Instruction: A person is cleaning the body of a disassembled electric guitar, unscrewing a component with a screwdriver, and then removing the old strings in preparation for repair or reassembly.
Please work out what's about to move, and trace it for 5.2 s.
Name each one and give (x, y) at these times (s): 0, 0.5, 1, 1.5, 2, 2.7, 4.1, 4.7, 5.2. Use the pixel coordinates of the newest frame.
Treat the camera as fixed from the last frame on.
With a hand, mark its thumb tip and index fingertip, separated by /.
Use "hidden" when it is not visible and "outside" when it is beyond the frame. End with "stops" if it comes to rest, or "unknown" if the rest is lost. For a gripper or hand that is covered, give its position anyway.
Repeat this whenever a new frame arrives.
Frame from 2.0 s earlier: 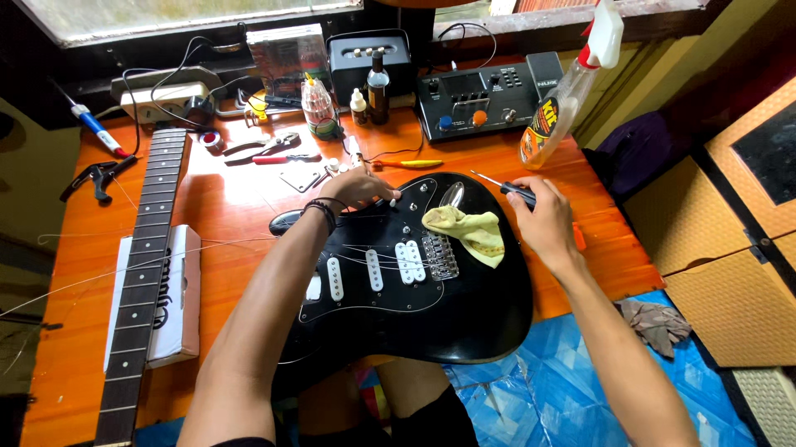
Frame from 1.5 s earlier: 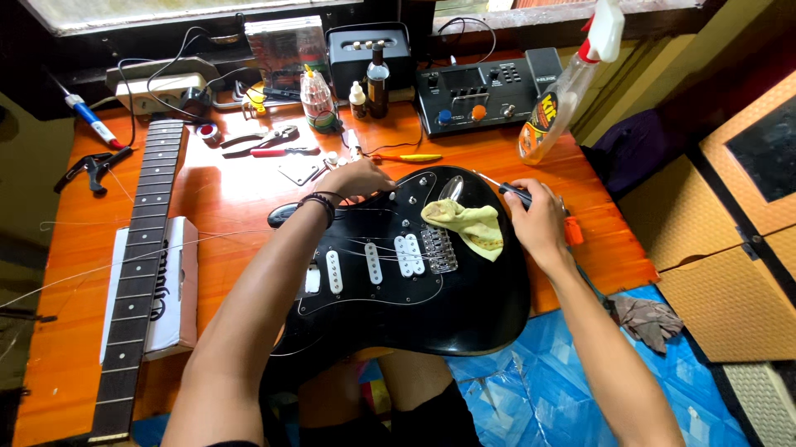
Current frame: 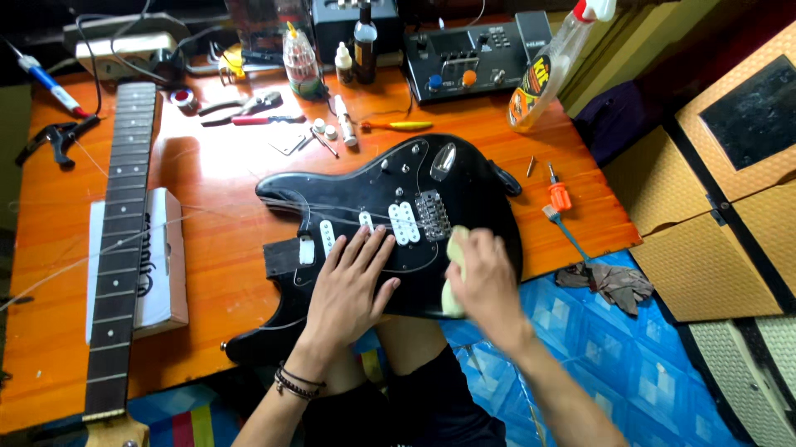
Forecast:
pale yellow cloth: (455, 267) (426, 284) (446, 274) (448, 276) (463, 264) (441, 271) (468, 267) (471, 273) (457, 277)
right hand: (455, 265)/(454, 237) (429, 267)/(424, 242) (440, 256)/(437, 240) (451, 258)/(449, 245) (474, 263)/(469, 238) (451, 278)/(440, 260) (483, 272)/(445, 258) (488, 278)/(449, 257) (464, 279)/(438, 259)

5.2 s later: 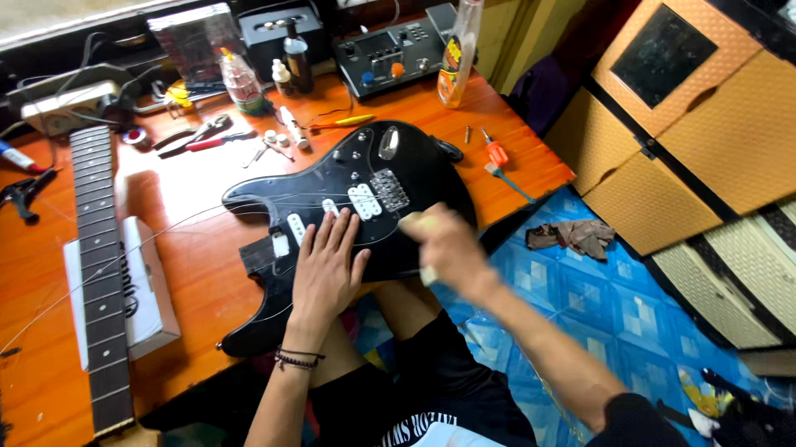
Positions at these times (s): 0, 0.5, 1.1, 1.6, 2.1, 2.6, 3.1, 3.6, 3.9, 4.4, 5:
pale yellow cloth: (423, 243) (452, 219) (425, 232) (431, 207) (407, 239) (442, 211) (430, 232) (435, 200) (433, 206) (421, 209) (423, 171)
right hand: (426, 240)/(399, 227) (457, 215)/(449, 200) (426, 234)/(440, 208) (426, 206)/(444, 179) (402, 245)/(414, 208) (437, 207)/(454, 180) (421, 225)/(440, 197) (423, 190)/(453, 169) (427, 194)/(451, 172) (421, 203)/(435, 171) (432, 173)/(419, 150)

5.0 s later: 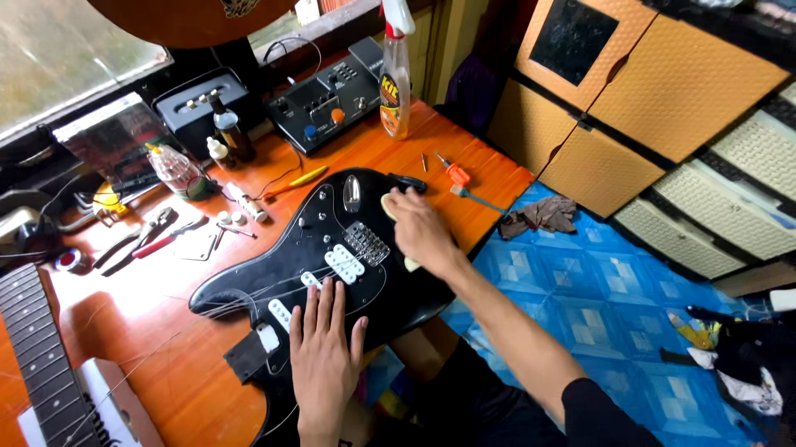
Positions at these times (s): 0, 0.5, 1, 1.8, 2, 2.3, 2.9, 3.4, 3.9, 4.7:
pale yellow cloth: (396, 217) (388, 210) (373, 214) (352, 208) (351, 209) (351, 212) (351, 202) (341, 172) (339, 169) (360, 165)
right hand: (406, 217)/(386, 197) (407, 211)/(390, 191) (385, 211)/(357, 222) (373, 206)/(348, 224) (371, 209)/(350, 225) (373, 212)/(347, 229) (379, 202)/(343, 215) (368, 171)/(330, 182) (367, 164)/(328, 177) (392, 169)/(351, 172)

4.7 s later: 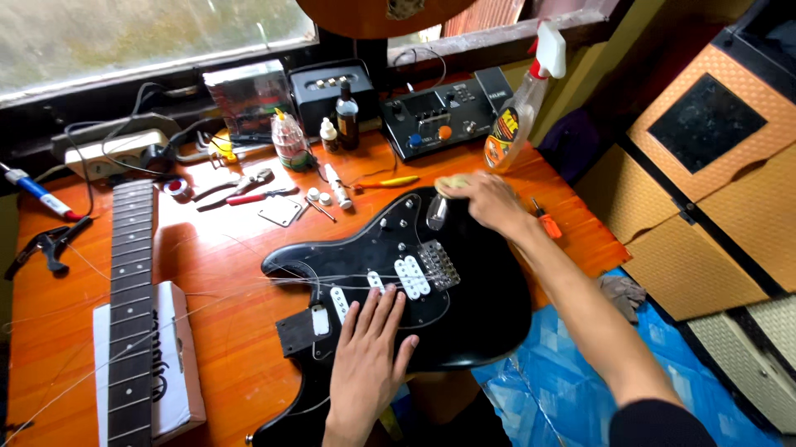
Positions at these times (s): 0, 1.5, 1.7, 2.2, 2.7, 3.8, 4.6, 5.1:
pale yellow cloth: (451, 186) (436, 212) (440, 208) (439, 209) (434, 198) (469, 245) (467, 205) (498, 280)
right hand: (482, 200)/(440, 190) (464, 221)/(428, 221) (462, 218)/(442, 215) (463, 210)/(453, 220) (451, 207)/(453, 215) (452, 270)/(452, 232) (452, 227)/(451, 195) (481, 307)/(480, 266)

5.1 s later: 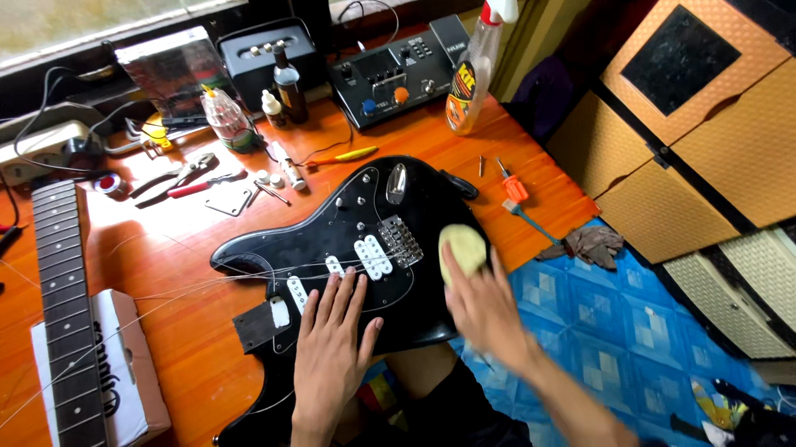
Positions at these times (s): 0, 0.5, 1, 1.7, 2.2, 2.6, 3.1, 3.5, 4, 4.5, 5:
pale yellow cloth: (461, 252) (473, 251) (450, 217) (419, 257) (480, 235) (465, 249) (487, 251) (506, 277) (501, 314) (484, 345) (506, 304)
right hand: (445, 282)/(442, 239) (454, 281)/(454, 240) (440, 244)/(456, 238) (413, 283)/(437, 243) (454, 251)/(482, 230) (435, 270)/(463, 256) (467, 247)/(475, 272) (478, 281)/(496, 271) (485, 332)/(510, 291) (475, 350)/(507, 308) (490, 303)/(511, 276)

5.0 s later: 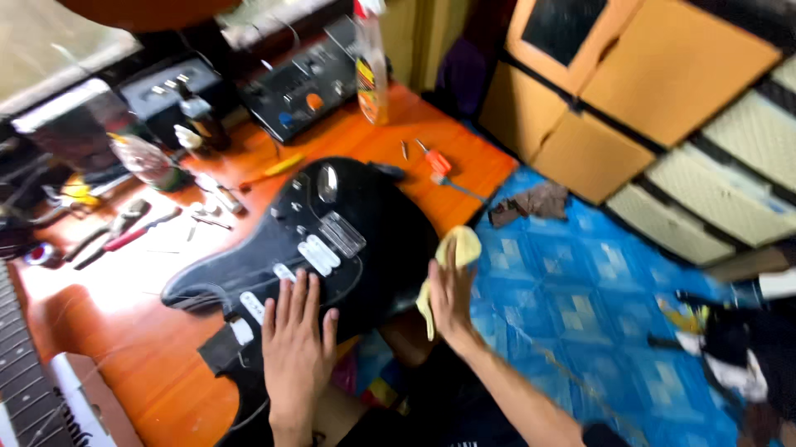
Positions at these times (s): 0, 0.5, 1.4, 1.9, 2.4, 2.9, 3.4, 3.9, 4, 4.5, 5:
pale yellow cloth: (450, 264) (440, 255) (426, 299) (442, 280) (441, 300) (379, 316) (312, 374) (309, 399) (352, 362) (382, 311) (410, 297)
left hand: (335, 312)/(315, 275) (335, 312)/(315, 276) (385, 299)/(377, 281) (386, 303)/(377, 281) (370, 313)/(376, 287) (298, 372)/(307, 342) (234, 433)/(206, 425) outside/(216, 434) outside/(214, 437) outside/(220, 428) outside/(220, 425)
right hand: (434, 266)/(450, 239) (422, 290)/(428, 239) (411, 327)/(417, 282) (432, 305)/(441, 259) (421, 319)/(429, 267) (372, 343)/(374, 323) (308, 412)/(300, 374) (312, 431)/(300, 390) (334, 404)/(323, 367) (374, 351)/(372, 317) (401, 325)/(406, 271)

